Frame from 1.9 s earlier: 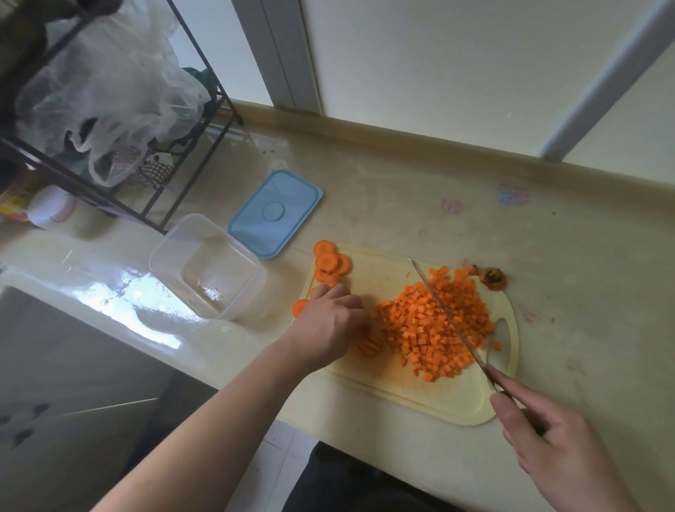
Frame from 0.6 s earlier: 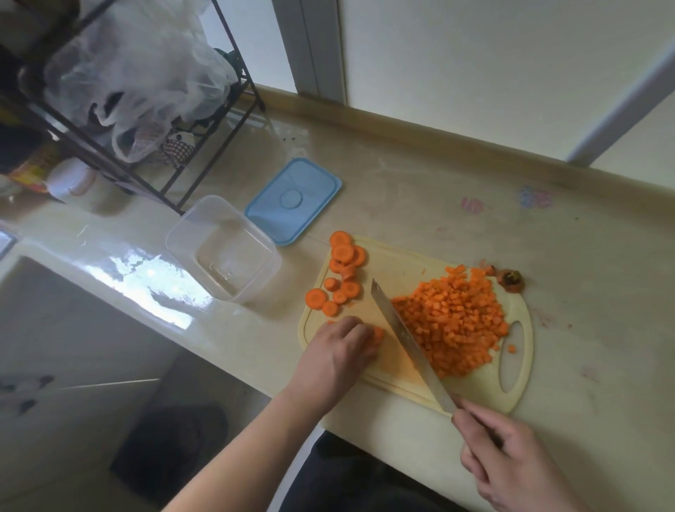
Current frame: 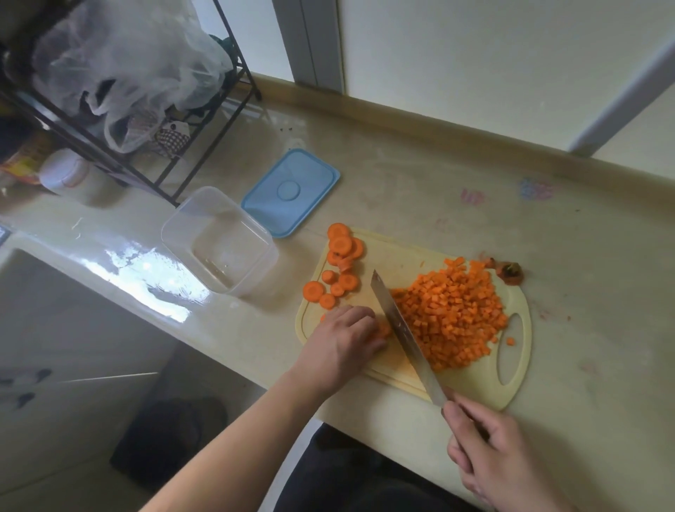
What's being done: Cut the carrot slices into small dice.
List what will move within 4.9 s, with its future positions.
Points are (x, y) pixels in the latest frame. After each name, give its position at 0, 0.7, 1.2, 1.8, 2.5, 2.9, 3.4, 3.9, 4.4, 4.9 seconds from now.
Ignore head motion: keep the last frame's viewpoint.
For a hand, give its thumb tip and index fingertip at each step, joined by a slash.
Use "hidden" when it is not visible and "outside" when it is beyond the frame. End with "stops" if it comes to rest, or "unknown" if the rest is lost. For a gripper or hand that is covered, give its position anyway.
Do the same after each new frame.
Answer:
cleaver with wooden handle: (413, 350) (412, 362) (413, 348) (401, 349) (399, 356) (406, 361) (397, 365) (421, 354) (435, 346) (484, 382)
bunch of carrot strips: (382, 330) (382, 335) (387, 332) (380, 334) (377, 334) (375, 337) (375, 342) (398, 335) (408, 336) (440, 337)
left hand: (383, 334)/(373, 326) (386, 343)/(386, 338) (384, 344)/(384, 338) (379, 343)/(382, 339) (377, 343)/(382, 340) (363, 340)/(366, 341) (364, 341)/(372, 337) (392, 330)/(394, 327) (396, 333)/(398, 330) (431, 343)/(410, 348)
right hand: (447, 410)/(430, 380) (449, 419)/(430, 385) (443, 403)/(419, 377) (431, 399)/(411, 382) (431, 408)/(408, 392) (443, 424)/(418, 394) (432, 418)/(407, 391) (451, 410)/(431, 393) (462, 409)/(443, 387) (518, 420)/(495, 398)

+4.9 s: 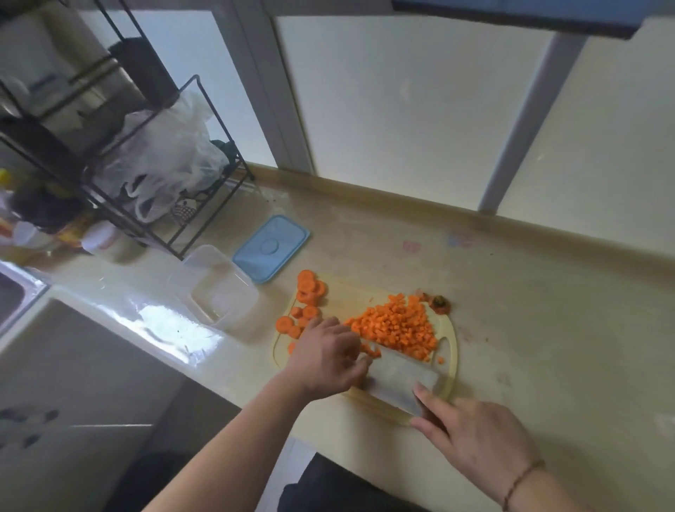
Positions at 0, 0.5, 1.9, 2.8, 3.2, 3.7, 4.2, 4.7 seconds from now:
cleaver with wooden handle: (401, 383) (373, 380) (366, 364) (352, 380) (345, 371) (341, 374) (339, 377) (330, 366)
small stack of carrot slices: (311, 312) (311, 312) (331, 373) (336, 365) stops
left hand: (364, 355)/(348, 360) (367, 325)/(370, 324) (334, 378)/(330, 366) (338, 371)/(339, 369) (335, 372)/(340, 368) (334, 373)/(339, 370) (330, 375)/(335, 372) (331, 376)/(334, 372)
right hand: (415, 405)/(417, 401) (378, 407)/(398, 403) (392, 399)/(381, 405) (372, 418)/(366, 395) (368, 409)/(353, 389) (361, 407)/(352, 388) (363, 406)/(355, 392) (354, 389)/(346, 374)

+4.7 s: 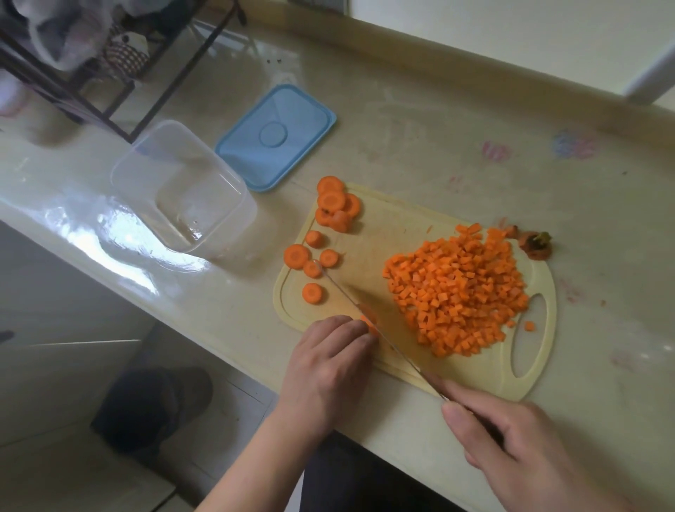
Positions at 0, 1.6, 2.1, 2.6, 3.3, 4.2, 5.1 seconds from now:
cleaver with wooden handle: (395, 350) hidden hidden hidden (420, 342) (414, 338) (420, 332)
small stack of carrot slices: (368, 321) hidden hidden hidden (384, 324) (386, 327) (385, 330)

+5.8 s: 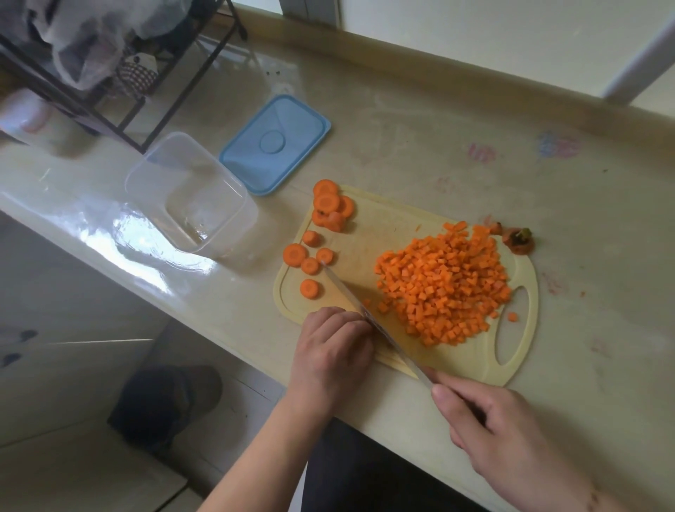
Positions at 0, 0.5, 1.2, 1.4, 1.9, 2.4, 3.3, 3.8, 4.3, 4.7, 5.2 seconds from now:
cleaver with wooden handle: (388, 338) (438, 304) (411, 338) (406, 333) (404, 325) (391, 287) (341, 279) (358, 309) (407, 322) (374, 327) (362, 322)
small stack of carrot slices: (371, 315) (401, 305) hidden hidden hidden hidden hidden hidden hidden hidden hidden
stack of wide carrot slices: (327, 202) (327, 202) (327, 202) (327, 202) (324, 194) (321, 185) (271, 255) (306, 278) (327, 289) (332, 297) hidden
round carrot slice: hidden hidden hidden hidden hidden hidden hidden hidden (378, 191) (431, 169) (453, 208)
cluster of small carrot rounds: (310, 264) (310, 264) (310, 264) (310, 264) (310, 264) (310, 264) (329, 236) (340, 220) (345, 228) stops
left hand: (365, 327)/(366, 324) (384, 297)/(391, 293) (407, 275)/(388, 273) (383, 240)/(387, 239) (352, 207)/(364, 195) (325, 178)/(330, 168) (257, 250)/(270, 238) (309, 286)/(306, 264) (335, 304)/(328, 273) (334, 304)/(334, 293) (339, 300)/(346, 291)
right hand: (434, 393)/(407, 365) (488, 365)/(462, 379) (414, 384)/(425, 371) (415, 392)/(428, 373) (413, 401)/(428, 370) (423, 339)/(405, 364) (374, 315)/(372, 323) (385, 370)/(411, 396) (440, 393)/(430, 406) (405, 374)/(385, 363) (382, 376)/(371, 352)

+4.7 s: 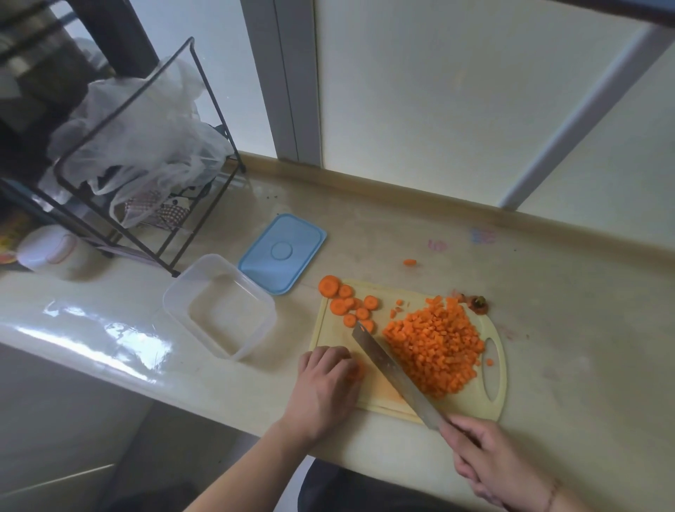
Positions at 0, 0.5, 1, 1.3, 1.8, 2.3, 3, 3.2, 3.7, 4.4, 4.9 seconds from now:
cleaver with wooden handle: (406, 389) (396, 387) (392, 381) (394, 383) (394, 375) (389, 376) (384, 377) (388, 379) (375, 368) (381, 383) (380, 375)
round carrot slice: (410, 263) (431, 288) stops
left hand: (361, 377)/(357, 368) (364, 373)/(367, 364) (360, 376)/(361, 363) (361, 379)/(363, 364) (363, 376)/(365, 364) (363, 373)/(361, 365) (358, 372)/(357, 369) (356, 376)/(356, 371) (353, 376)/(352, 375) (352, 383)/(354, 376) (328, 392)/(343, 397)
right hand: (438, 421)/(422, 415) (423, 426)/(408, 410) (426, 404)/(422, 414) (438, 413)/(417, 413) (437, 399)/(419, 409) unknown

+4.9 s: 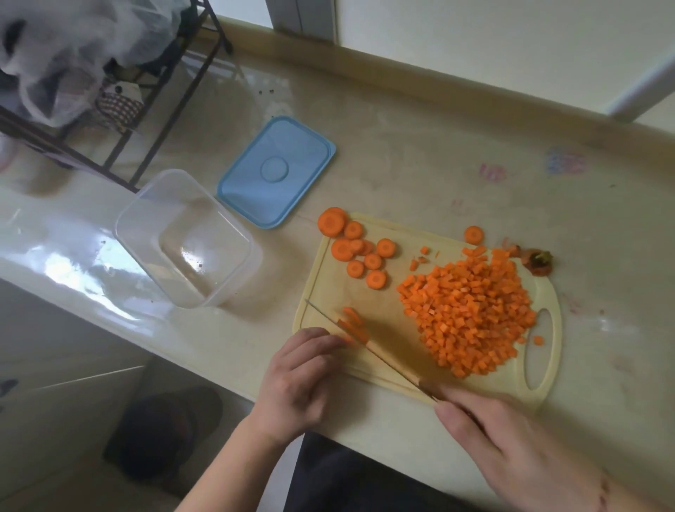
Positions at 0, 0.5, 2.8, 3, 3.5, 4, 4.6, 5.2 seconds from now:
cleaver with wooden handle: (382, 359) (394, 394) (438, 364) (428, 346) (428, 349) (429, 347) (422, 344) (421, 343)
stack of wide carrot slices: (352, 327) (360, 346) (367, 318) (364, 320) (366, 325) (365, 325) (384, 329) (384, 330)
left hand: (316, 359)/(336, 366) (370, 355)/(361, 339) (359, 326)/(364, 306) (363, 332)/(365, 313) (362, 326)/(362, 323) (366, 327)/(360, 298) (386, 337)/(379, 322) (385, 348)/(372, 320)
right hand: (443, 402)/(407, 395) (456, 437)/(451, 389) (517, 434)/(477, 425) (495, 420)/(468, 429) (481, 400)/(467, 424) (478, 403)/(462, 414) (470, 395)/(457, 419) (473, 378)/(458, 419)

